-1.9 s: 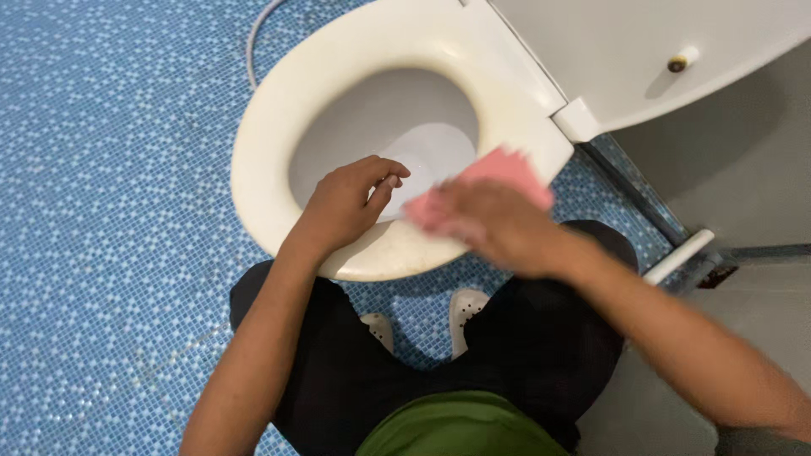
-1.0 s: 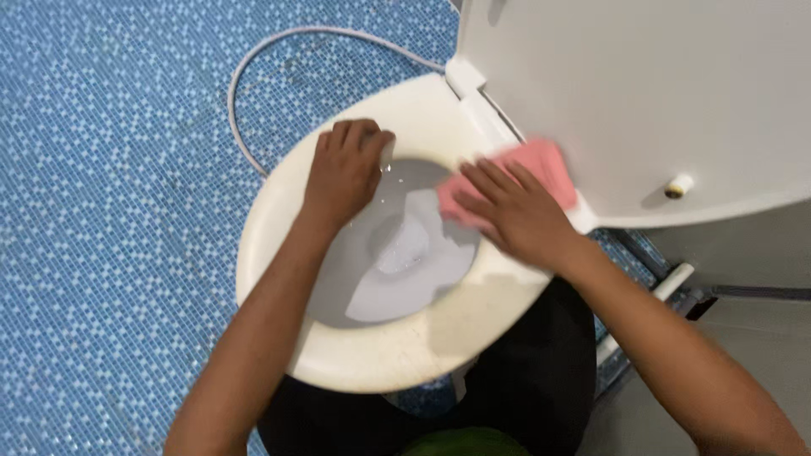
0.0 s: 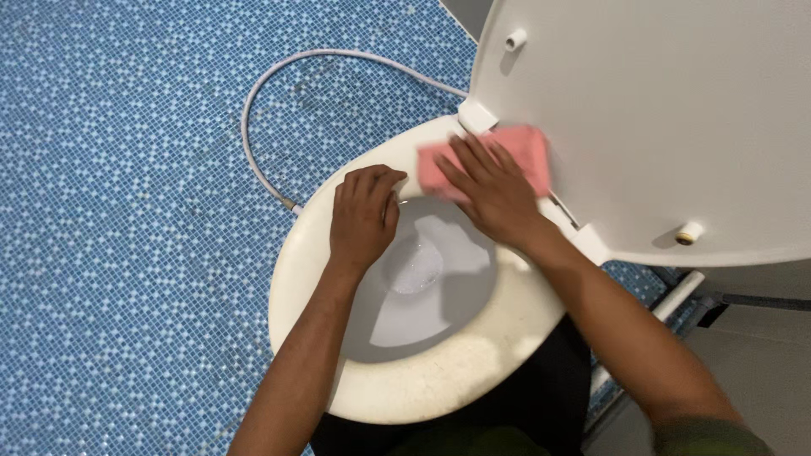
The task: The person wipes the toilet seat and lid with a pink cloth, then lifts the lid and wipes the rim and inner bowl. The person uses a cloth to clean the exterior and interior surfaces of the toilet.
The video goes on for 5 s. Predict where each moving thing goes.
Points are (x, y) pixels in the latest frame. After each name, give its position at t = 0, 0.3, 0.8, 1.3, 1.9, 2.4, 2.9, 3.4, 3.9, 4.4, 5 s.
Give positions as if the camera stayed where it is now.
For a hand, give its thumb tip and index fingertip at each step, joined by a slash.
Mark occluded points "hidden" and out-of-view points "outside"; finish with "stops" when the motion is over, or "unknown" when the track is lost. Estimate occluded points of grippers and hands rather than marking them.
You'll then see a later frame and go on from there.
pink cloth: (485, 163) (520, 207) (503, 184) (491, 177) (453, 158) (456, 154) (467, 152) (453, 161) (420, 176) (390, 178) (322, 192)
left hand: (392, 198)/(401, 176) (397, 197)/(407, 178) (402, 203)/(413, 188) (378, 214)/(387, 190) (345, 220)/(341, 192) (340, 221)/(335, 195) (341, 222)/(336, 195) (327, 218)/(328, 192) (287, 267)/(278, 240) (261, 274)/(273, 260) (211, 278)/(217, 258)
right hand: (452, 198)/(440, 156) (484, 242)/(474, 194) (465, 215)/(461, 170) (453, 202)/(450, 159) (416, 183)/(411, 137) (423, 178)/(421, 130) (432, 174)/(433, 128) (415, 183)/(418, 139) (388, 197)/(386, 152) (358, 207)/(355, 175) (307, 218)/(290, 186)

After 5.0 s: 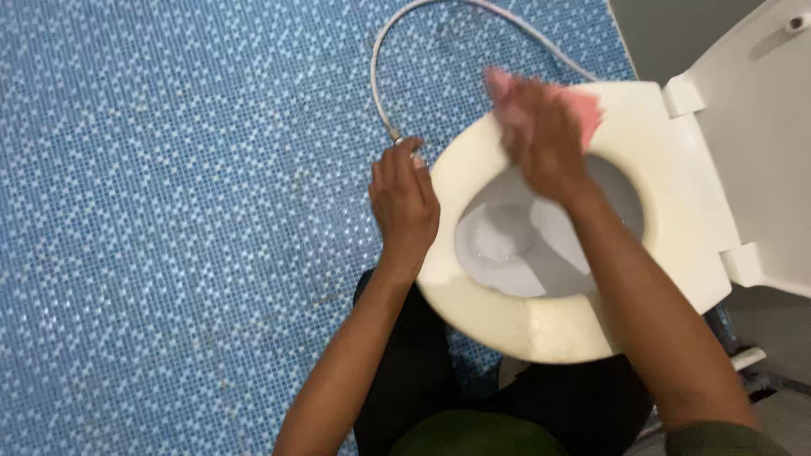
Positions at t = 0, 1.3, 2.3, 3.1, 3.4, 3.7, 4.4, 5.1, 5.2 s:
pink cloth: (545, 114) (700, 144) (655, 131) (491, 148) (544, 108) (474, 152) (463, 188) (571, 188) (546, 180)
left hand: (416, 159)/(419, 142) (520, 166)/(538, 141) (516, 156)/(540, 133) (439, 134)/(456, 124) (447, 177)/(456, 143) (411, 171)/(415, 150) (396, 155)/(408, 140) (484, 101)/(497, 97) (489, 98)/(503, 95)
right hand: (507, 137)/(513, 95) (642, 167)/(651, 122) (603, 147)/(609, 108) (451, 176)/(452, 133) (509, 115)/(503, 98) (447, 180)/(435, 140) (452, 224)/(429, 182) (539, 219)/(524, 168) (507, 204)/(497, 155)

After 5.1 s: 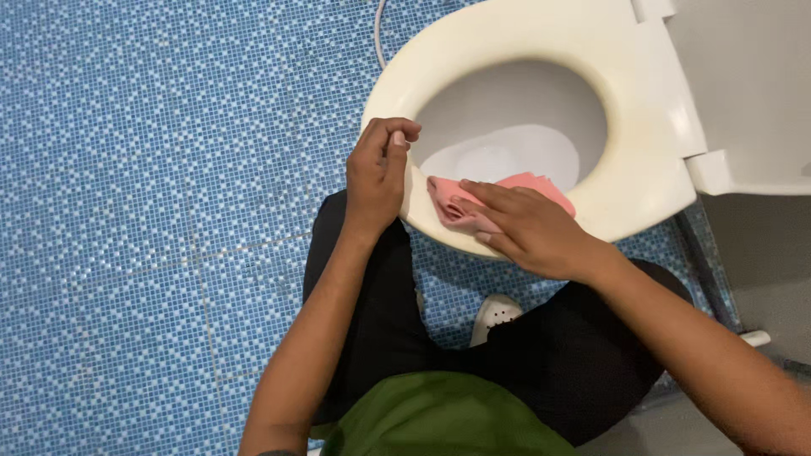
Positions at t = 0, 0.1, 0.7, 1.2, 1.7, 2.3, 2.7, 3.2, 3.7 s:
pink cloth: (499, 203) (475, 197) (651, 165) (693, 148) (651, 110) (560, 127) (534, 246) (688, 308) outside
left hand: (399, 132)/(413, 127) (404, 129)/(419, 124) (539, 133)/(553, 131) (595, 136)/(610, 134) (572, 159)/(591, 149) (539, 193)/(553, 184) (514, 252)/(519, 235) (731, 343)/(712, 294) (430, 302)/(449, 253)
right hand: (471, 235)/(455, 188) (440, 224)/(427, 179) (586, 177)/(566, 142) (638, 155)/(632, 125) (598, 146)/(603, 97) (527, 154)/(519, 116) (571, 229)/(538, 224) (710, 305)/(661, 286) outside

